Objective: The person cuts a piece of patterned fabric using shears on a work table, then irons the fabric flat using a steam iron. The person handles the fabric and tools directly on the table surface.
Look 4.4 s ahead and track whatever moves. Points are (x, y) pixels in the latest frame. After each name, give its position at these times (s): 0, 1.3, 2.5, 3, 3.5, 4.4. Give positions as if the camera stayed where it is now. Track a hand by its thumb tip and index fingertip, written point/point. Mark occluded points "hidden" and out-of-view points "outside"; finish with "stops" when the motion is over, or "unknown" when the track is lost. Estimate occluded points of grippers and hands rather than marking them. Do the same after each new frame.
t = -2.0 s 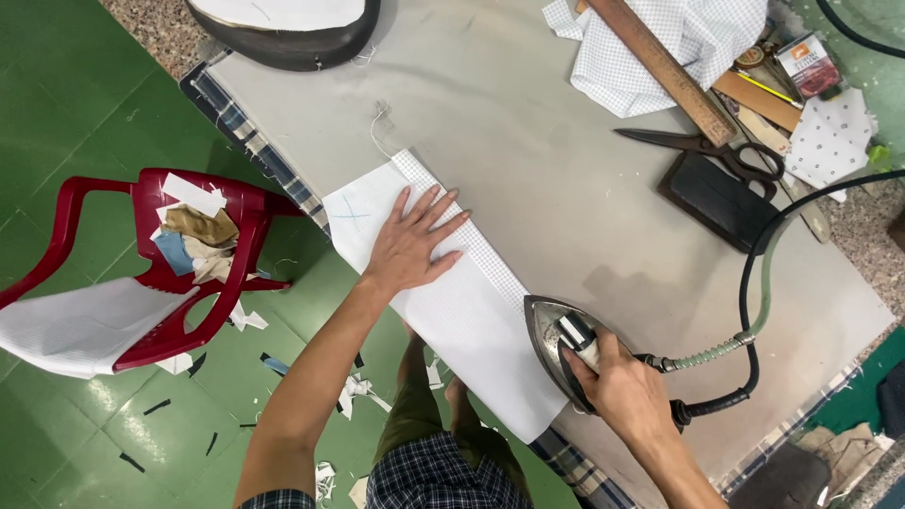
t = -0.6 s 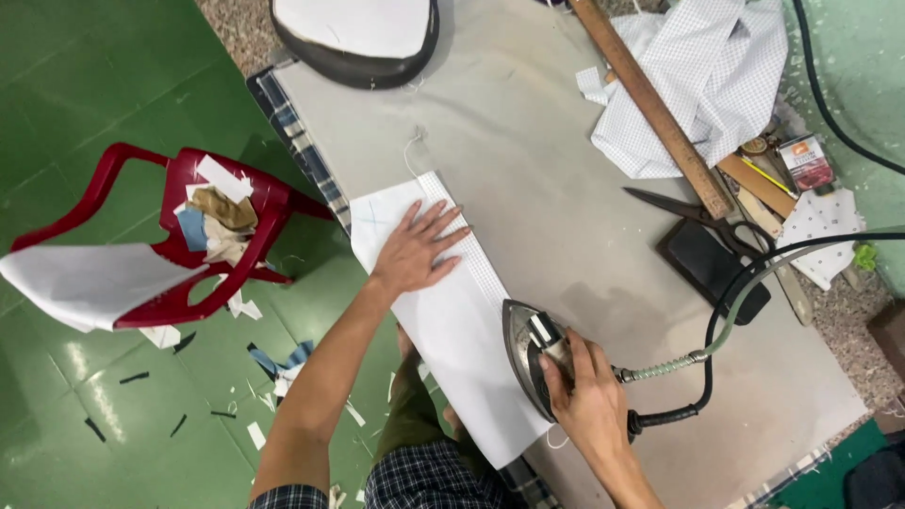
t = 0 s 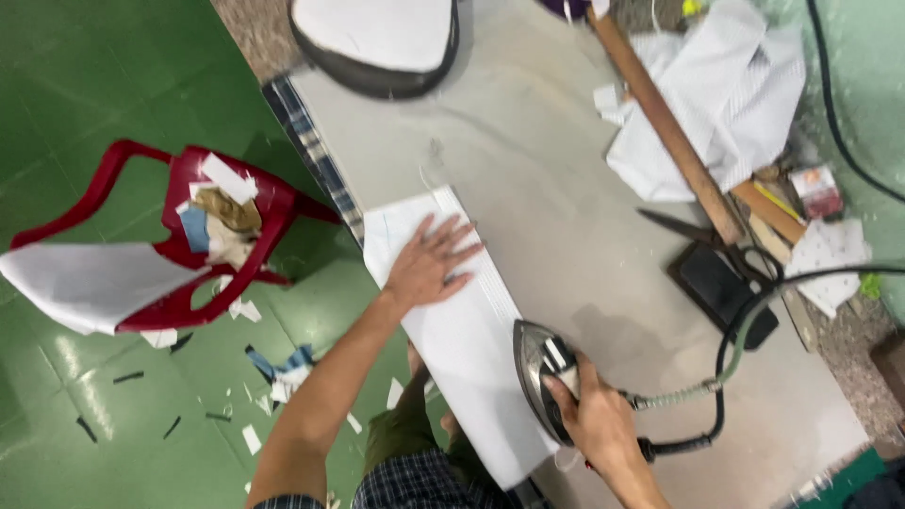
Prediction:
steam iron: (557, 379) (539, 337) (535, 337) (526, 312) (518, 298) (506, 276)
left hand: (473, 273)/(484, 243) (454, 246)/(462, 212) (463, 291)/(474, 246) (464, 284)/(475, 244) (446, 252)/(454, 208) (447, 250)/(451, 208)
right hand: (552, 382)/(580, 355) (537, 357)/(561, 319) (527, 341)/(546, 310) (519, 314)/(543, 288) (510, 294)/(535, 270) (496, 270)/(519, 253)

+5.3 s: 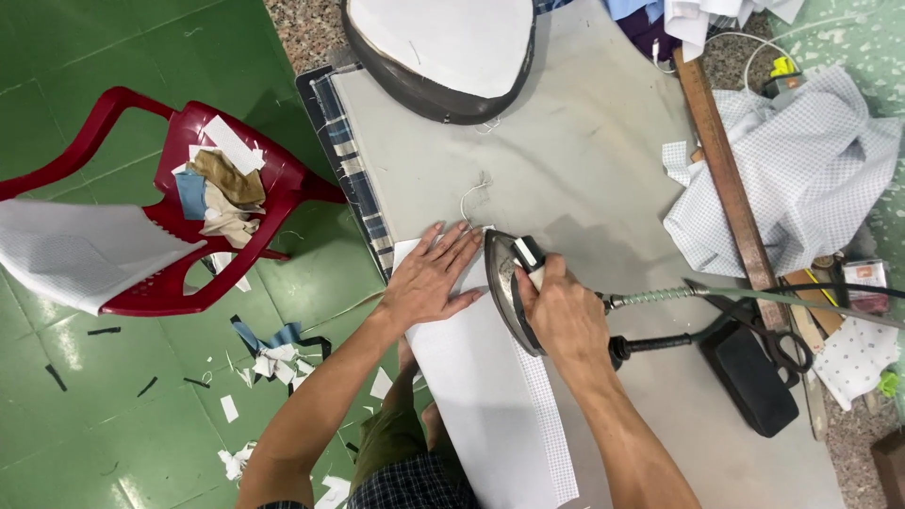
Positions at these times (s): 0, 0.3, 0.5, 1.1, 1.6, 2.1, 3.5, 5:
steam iron: (525, 291) (529, 292) (533, 296) (532, 299) (534, 299) (535, 308) (535, 316) (518, 306)
black rectangular pressing block: (748, 378) (748, 378) (748, 378) (676, 406) (601, 455) (576, 454) (576, 454) (563, 425)
left hand: (483, 297)/(483, 238) (579, 435)/(580, 420) (623, 464)/(621, 452) (642, 478)/(644, 472) (600, 467)/(620, 456) (545, 469)/(535, 455) (486, 299)/(484, 244) (569, 462)/(607, 461)
right hand: (518, 278)/(549, 278) (518, 270)/(547, 274) (519, 271)/(545, 272) (519, 281)/(547, 272) (582, 360)/(573, 310) (527, 278)/(547, 260) (524, 300)/(555, 294) (505, 279)/(540, 283)

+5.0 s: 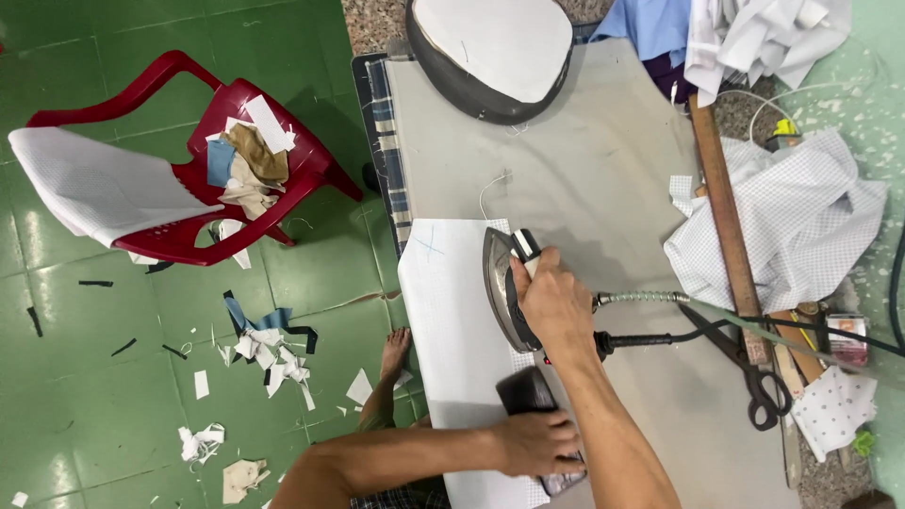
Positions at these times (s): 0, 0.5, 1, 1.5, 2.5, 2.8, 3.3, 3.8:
steam iron: (520, 290) (516, 259) (508, 233) (505, 218) (500, 205) (498, 203) (556, 222) (573, 363)
black rectangular pressing block: (542, 430) (533, 384) (526, 355) (526, 345) (525, 343) (524, 342) (516, 292) (516, 235)
left hand: (543, 465)/(581, 467) (519, 418)/(565, 425) (516, 382)/(559, 396) (514, 396)/(556, 388) (513, 398)/(558, 387) (513, 399)/(558, 387) (508, 332)/(541, 337) (484, 265)/(538, 257)
right hand: (513, 261)/(544, 272) (503, 223)/(536, 234) (498, 193)/(528, 204) (493, 176)/(525, 185) (485, 158)/(520, 167) (484, 155)/(519, 164) (555, 180)/(585, 191) (583, 336)/(606, 352)

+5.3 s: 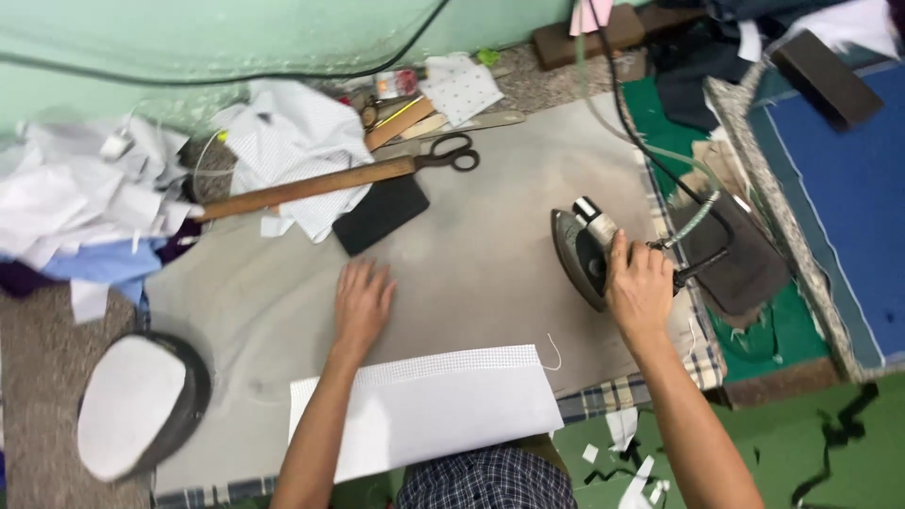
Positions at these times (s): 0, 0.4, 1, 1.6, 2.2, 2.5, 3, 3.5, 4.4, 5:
steam iron: (597, 257) (594, 229) (594, 229) (594, 229) (594, 229) (594, 229) (594, 229) (593, 231) (557, 304) (494, 374)
white checked fabric sleeve piece: (427, 407) (433, 406) (482, 406) (494, 379) (387, 290) (403, 333) stops
left hand: (390, 285)/(383, 267) (333, 392)/(316, 372) outside/(480, 493) (374, 371)/(381, 369) (277, 387)/(284, 364) (300, 421)/(309, 397) (359, 433)/(334, 403) (314, 488)/(280, 477) outside/(340, 507) (388, 431)/(362, 403)
right hand: (619, 256)/(621, 234) (552, 293)/(552, 272) (446, 460)/(460, 429) (573, 354)/(562, 353) (522, 342)/(504, 337) (527, 384)/(508, 378) (491, 418)/(484, 380) (596, 282)/(614, 248) (521, 323)/(522, 290) (451, 415)/(457, 380)

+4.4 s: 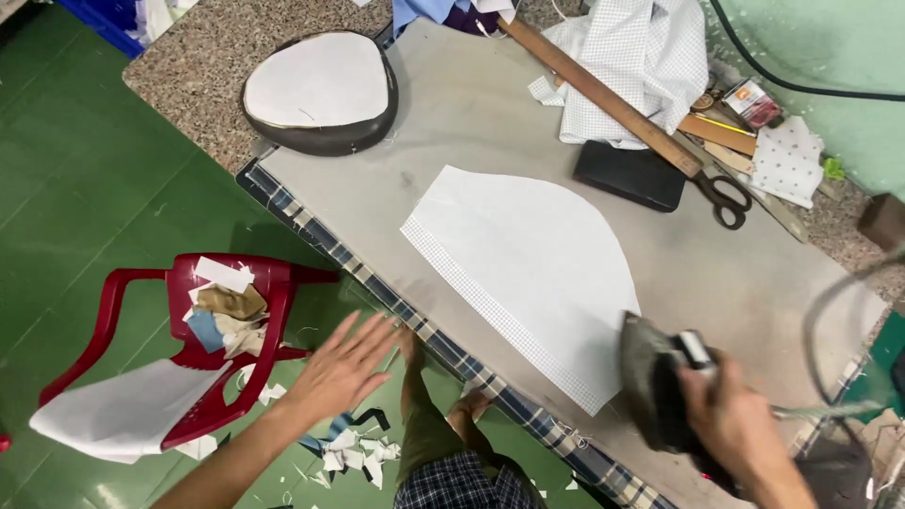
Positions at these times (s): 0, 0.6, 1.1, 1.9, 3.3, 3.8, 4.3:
steam iron: (673, 389) (563, 375) (557, 371) (537, 352) (547, 369) (519, 334) (490, 299)
left hand: (395, 372)/(399, 328) (474, 320)/(479, 282) (473, 319)/(483, 280) (457, 300)/(466, 261) (455, 298)/(469, 263) (448, 285)/(463, 252) (396, 224)/(393, 185)
right hand: (687, 376)/(705, 355) (544, 368)/(563, 350) (534, 366)/(556, 340) (508, 341)/(534, 324) (521, 364)/(549, 348) (485, 318)/(513, 310) (454, 283)/(483, 273)

